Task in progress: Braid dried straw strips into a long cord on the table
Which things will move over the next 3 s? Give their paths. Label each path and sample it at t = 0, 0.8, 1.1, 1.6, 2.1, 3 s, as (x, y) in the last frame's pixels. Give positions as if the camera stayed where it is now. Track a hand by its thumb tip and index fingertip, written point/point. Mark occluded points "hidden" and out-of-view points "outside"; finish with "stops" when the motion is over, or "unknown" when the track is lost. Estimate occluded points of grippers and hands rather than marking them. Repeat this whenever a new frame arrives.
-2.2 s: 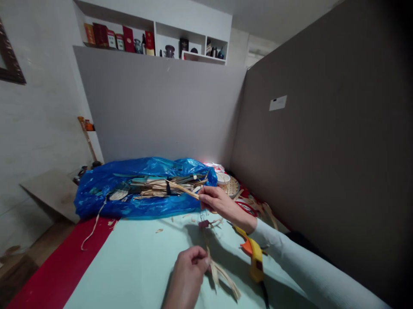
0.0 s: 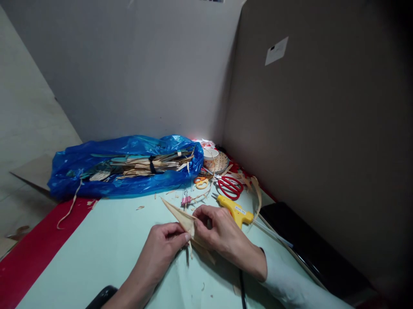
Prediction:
wide dried straw strip: (188, 224) (190, 235) (187, 232) (185, 225) (187, 228) (188, 237)
braided straw cord: (189, 242) (189, 243) (189, 240) (188, 233) (189, 238) (187, 227)
right hand: (216, 221)/(212, 224) (212, 228)/(214, 233) (212, 229)/(212, 232) (210, 231)/(211, 233) (213, 228)/(212, 231) (261, 180)/(259, 175)

